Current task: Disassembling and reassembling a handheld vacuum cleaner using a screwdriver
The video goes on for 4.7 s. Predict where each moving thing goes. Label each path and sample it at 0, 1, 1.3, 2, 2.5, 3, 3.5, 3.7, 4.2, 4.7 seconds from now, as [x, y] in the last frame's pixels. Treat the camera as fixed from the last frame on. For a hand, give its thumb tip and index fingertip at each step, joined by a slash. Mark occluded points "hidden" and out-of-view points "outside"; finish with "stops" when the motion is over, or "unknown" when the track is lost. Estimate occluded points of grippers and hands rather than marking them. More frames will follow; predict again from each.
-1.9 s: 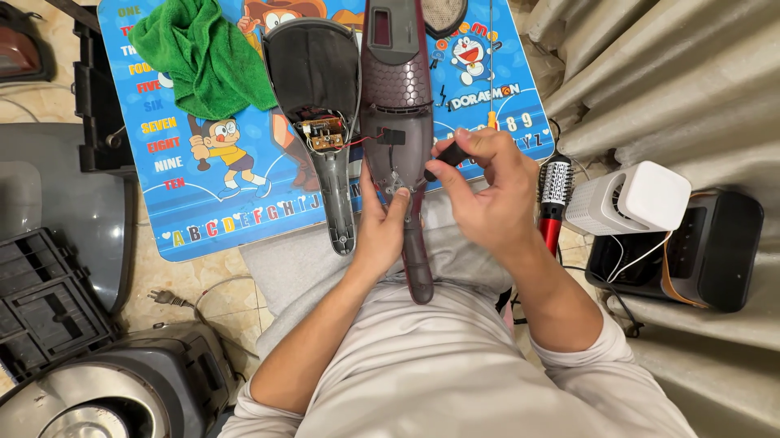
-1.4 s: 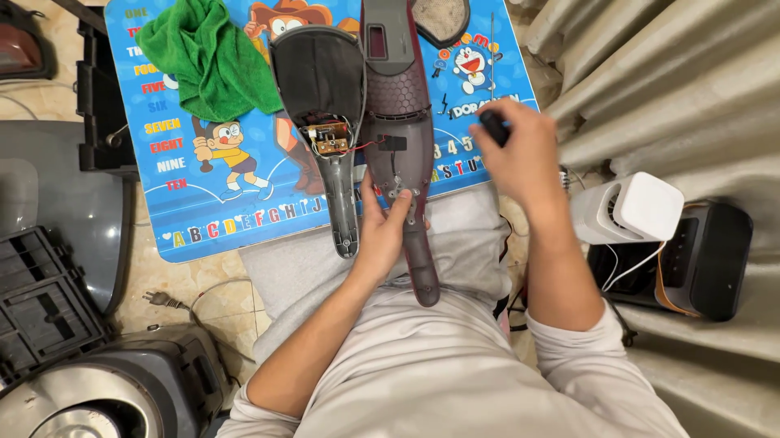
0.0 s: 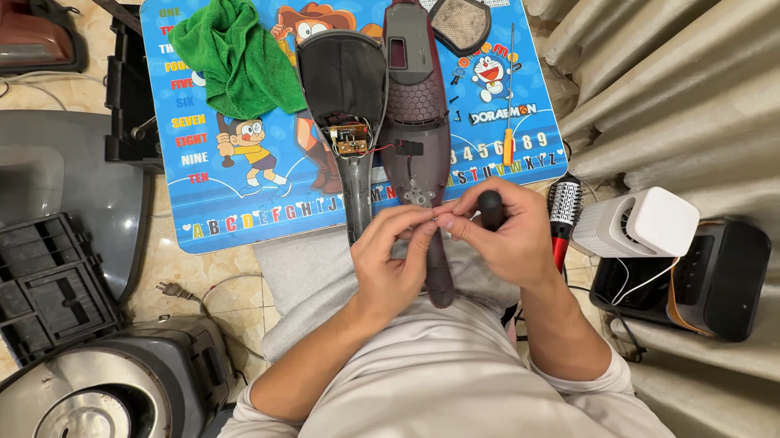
black-handled screwdriver: [490, 211] [552, 197] [533, 199] [530, 202] [522, 200] [504, 187] [512, 182] [496, 175] [468, 188] [467, 189]
tiny screw: [435, 215] [429, 207] [433, 213] [434, 215] [433, 213] [419, 207] [426, 209] [429, 206] hidden hidden
left hand: [432, 219]/[434, 212] [420, 212]/[421, 201] [423, 215]/[422, 202] [422, 216]/[423, 204] [424, 216]/[419, 202] [412, 212]/[408, 204] [422, 214]/[411, 206] [408, 224]/[410, 211] [425, 239]/[397, 197] [439, 246]/[400, 192]
right hand: [438, 217]/[456, 213] [630, 206]/[572, 177] [604, 211]/[550, 182] [597, 214]/[542, 188] [549, 212]/[532, 186] [477, 199]/[467, 186] [493, 195]/[476, 182] [478, 188]/[468, 179] [446, 197]/[440, 193] [448, 199]/[440, 192]

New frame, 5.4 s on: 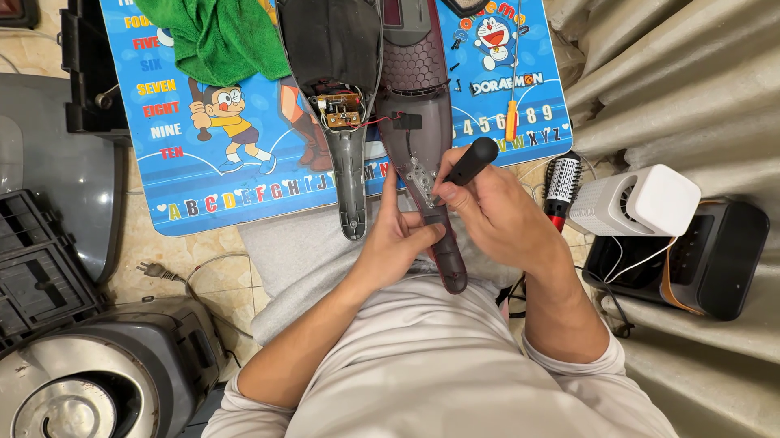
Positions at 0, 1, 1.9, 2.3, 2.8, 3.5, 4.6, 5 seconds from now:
right hand: [448, 178]/[436, 172] [433, 186]/[477, 112] [469, 169]/[494, 150] [454, 181]/[477, 158] [453, 179]/[477, 159] [444, 173]/[479, 157] [453, 184]/[482, 148] [469, 183]/[487, 152]

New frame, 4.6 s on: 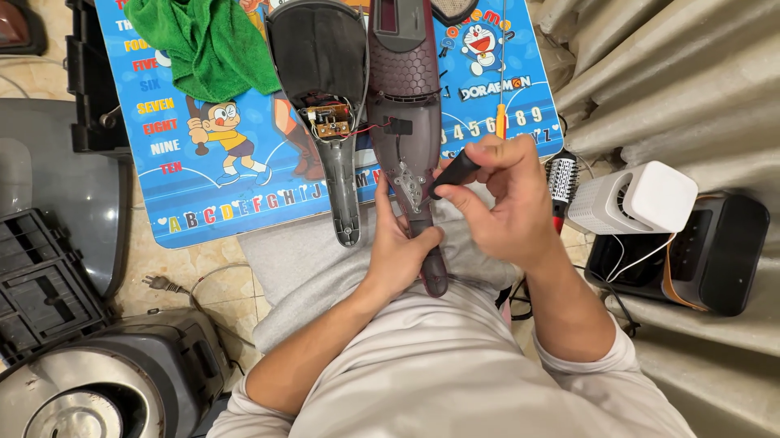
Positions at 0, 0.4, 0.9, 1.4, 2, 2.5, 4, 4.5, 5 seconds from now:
black-handled screwdriver: [453, 173] [457, 173] [464, 181] [451, 176] [447, 180] [438, 182] [443, 167] [444, 173] [447, 183]
right hand: [442, 188]/[468, 152] [456, 187]/[471, 156] [446, 186]/[481, 161] [444, 187]/[465, 156] [432, 187]/[451, 163] [436, 194]/[444, 162] [426, 173]/[450, 153] [440, 180]/[449, 155] [433, 197]/[457, 168]

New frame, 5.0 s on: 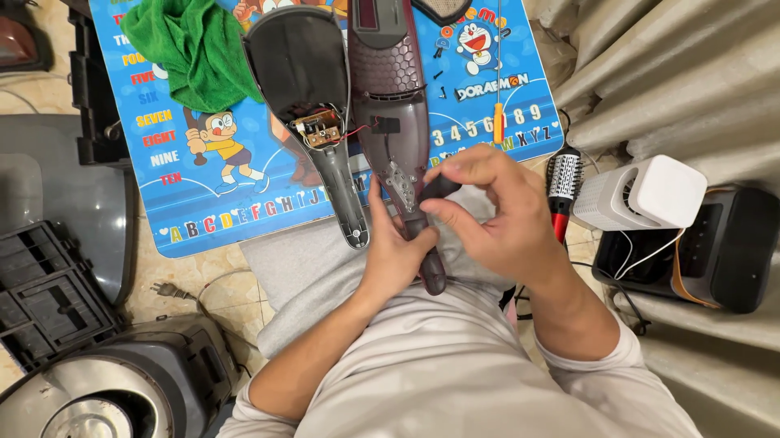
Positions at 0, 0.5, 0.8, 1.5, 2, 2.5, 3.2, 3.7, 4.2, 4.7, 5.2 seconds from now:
black-handled screwdriver: [438, 187] [513, 106] [452, 98] [446, 204] [432, 216] [499, 186] [474, 187] [464, 186] [461, 190] [460, 176] [457, 176]
left hand: [432, 231]/[379, 174] [428, 220]/[379, 173] [424, 213]/[380, 172] [402, 208]/[403, 197] [400, 205]/[412, 204] [400, 208]/[411, 209] [404, 207]/[415, 206] [400, 206]/[413, 207] [392, 203]/[402, 203] [387, 204]/[396, 202] [387, 203]/[390, 194]
right hand: [424, 202]/[447, 172] [478, 103]/[489, 95] [442, 100]/[447, 98] [422, 201]/[417, 198] [419, 210]/[412, 208] [560, 192]/[497, 177] [505, 203]/[471, 179] [446, 196]/[461, 175] [428, 203]/[435, 187] [440, 180]/[429, 172] [439, 186]/[428, 171]

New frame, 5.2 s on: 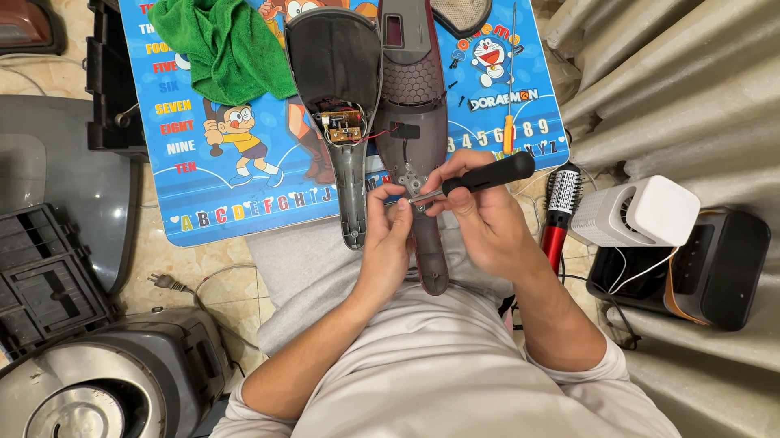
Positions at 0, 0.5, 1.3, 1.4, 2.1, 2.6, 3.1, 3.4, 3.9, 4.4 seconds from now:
black-handled screwdriver: [474, 179] [469, 185] [475, 161] [474, 155] [451, 157] [445, 158] [441, 138] [435, 135] [425, 140] [425, 142]
tiny screw: [408, 201] [414, 206] [411, 190] [413, 182] [403, 180] [402, 182] hidden hidden hidden hidden
left hand: [397, 204]/[399, 196] [401, 203]/[409, 201] [402, 208]/[396, 191] [405, 210]/[396, 192] [405, 212]/[394, 192] [406, 212]/[395, 192] [410, 210]/[393, 184] [412, 210]/[390, 179] [418, 207]/[388, 174] [424, 212]/[388, 176]
right hand: [458, 187]/[445, 173] [452, 193]/[438, 172] [459, 170]/[448, 144] [457, 163]/[449, 137] [433, 163]/[425, 138] [427, 165]/[418, 140] [415, 157]/[447, 98] [426, 155]/[454, 97] [422, 152]/[431, 106] [425, 148]/[437, 114]

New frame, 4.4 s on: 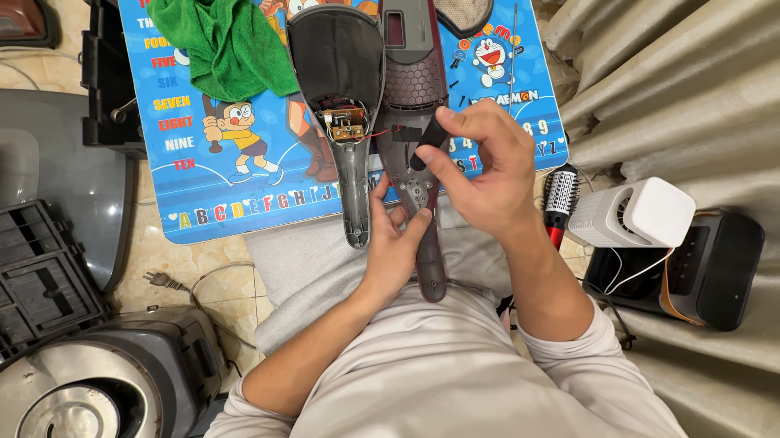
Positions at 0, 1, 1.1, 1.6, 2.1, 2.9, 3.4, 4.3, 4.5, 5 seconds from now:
right hand: [429, 147]/[443, 112] [426, 158]/[446, 126] [426, 157]/[436, 133] [425, 162]/[435, 120] [413, 161]/[439, 125] [419, 160]/[442, 136] [420, 153]/[431, 118] [421, 157]/[428, 134] [421, 153]/[440, 136] [423, 157]/[433, 128]

